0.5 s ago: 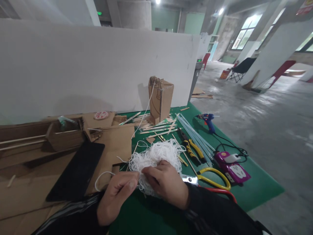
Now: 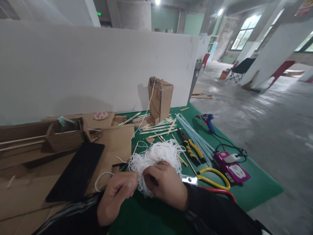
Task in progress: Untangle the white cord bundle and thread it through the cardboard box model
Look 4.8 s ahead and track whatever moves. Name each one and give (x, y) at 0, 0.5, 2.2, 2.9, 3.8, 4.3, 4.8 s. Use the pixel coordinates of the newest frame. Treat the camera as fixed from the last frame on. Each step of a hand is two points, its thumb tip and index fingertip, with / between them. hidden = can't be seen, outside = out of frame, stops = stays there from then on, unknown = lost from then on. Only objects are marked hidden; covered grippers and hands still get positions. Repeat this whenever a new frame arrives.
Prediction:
tangled white cord bundle: (154, 163) (156, 163) (159, 171) (160, 169) (158, 174) (166, 176) (165, 170)
left hand: (134, 177)/(128, 197) (145, 177)/(146, 174) (144, 176)/(142, 175) (147, 180)/(150, 167) (141, 174)/(145, 160) (157, 168)/(162, 167) (149, 164)/(148, 165)

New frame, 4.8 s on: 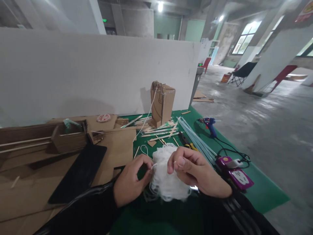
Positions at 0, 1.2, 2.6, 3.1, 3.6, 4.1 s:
tangled white cord bundle: (167, 174) (161, 178) (159, 182) (158, 180) (157, 179) (156, 176)
left hand: (152, 168)/(151, 169) (148, 181)/(150, 186) (143, 183)/(148, 188) (145, 183)/(150, 178) (144, 180)/(149, 183) (149, 181)/(154, 181)

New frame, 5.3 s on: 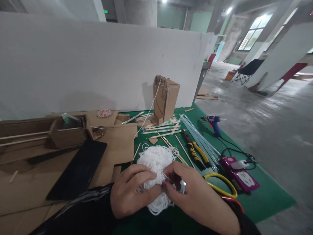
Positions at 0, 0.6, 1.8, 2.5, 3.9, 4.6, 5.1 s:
tangled white cord bundle: (156, 175) (157, 175) (159, 172) (159, 173) (162, 174) stops
left hand: (157, 182)/(159, 183) (145, 187)/(156, 182) (158, 178)/(160, 171) (156, 176)/(157, 178) (152, 176)/(156, 178) (159, 178)/(164, 178) (156, 180)/(159, 184)
right hand: (168, 184)/(167, 182) (168, 173)/(167, 175) (166, 171)/(164, 175) (165, 173)/(168, 176) (170, 168)/(174, 174) (169, 175)/(174, 178) (171, 172)/(176, 177)

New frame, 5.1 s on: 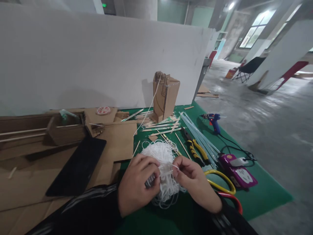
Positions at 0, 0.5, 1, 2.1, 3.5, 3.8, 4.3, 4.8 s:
left hand: (155, 176)/(158, 180) (153, 175)/(154, 180) (156, 174)/(161, 178) (155, 177)/(156, 182) (159, 176)/(158, 182) (156, 177)/(154, 186) (161, 184)/(150, 187) (148, 161)/(144, 164)
right hand: (171, 168)/(176, 174) (173, 164)/(177, 170) (171, 165)/(176, 171) (171, 165)/(175, 170) (167, 186)/(162, 176) (168, 186)/(164, 181) (170, 181)/(167, 181) (170, 181)/(170, 184)

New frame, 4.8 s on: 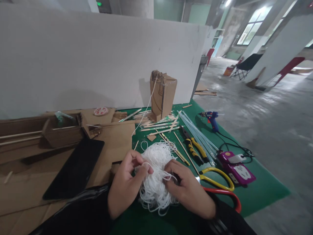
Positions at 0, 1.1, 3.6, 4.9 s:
left hand: (146, 162)/(141, 165) (143, 172)/(128, 175) unknown
right hand: (168, 180)/(168, 183) (169, 177)/(169, 179) (171, 175)/(170, 177) unknown

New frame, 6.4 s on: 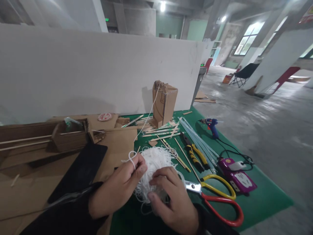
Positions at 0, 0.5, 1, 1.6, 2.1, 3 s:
left hand: (146, 165)/(143, 174) (149, 169)/(144, 178) (146, 164)/(143, 172) (146, 167)/(143, 173) (149, 172)/(148, 184) (148, 185)/(148, 185)
right hand: (154, 190)/(151, 185) (154, 180)/(155, 171) (157, 183)/(157, 177) (155, 186)/(150, 181) (153, 187)/(150, 180) (157, 188)/(153, 191)

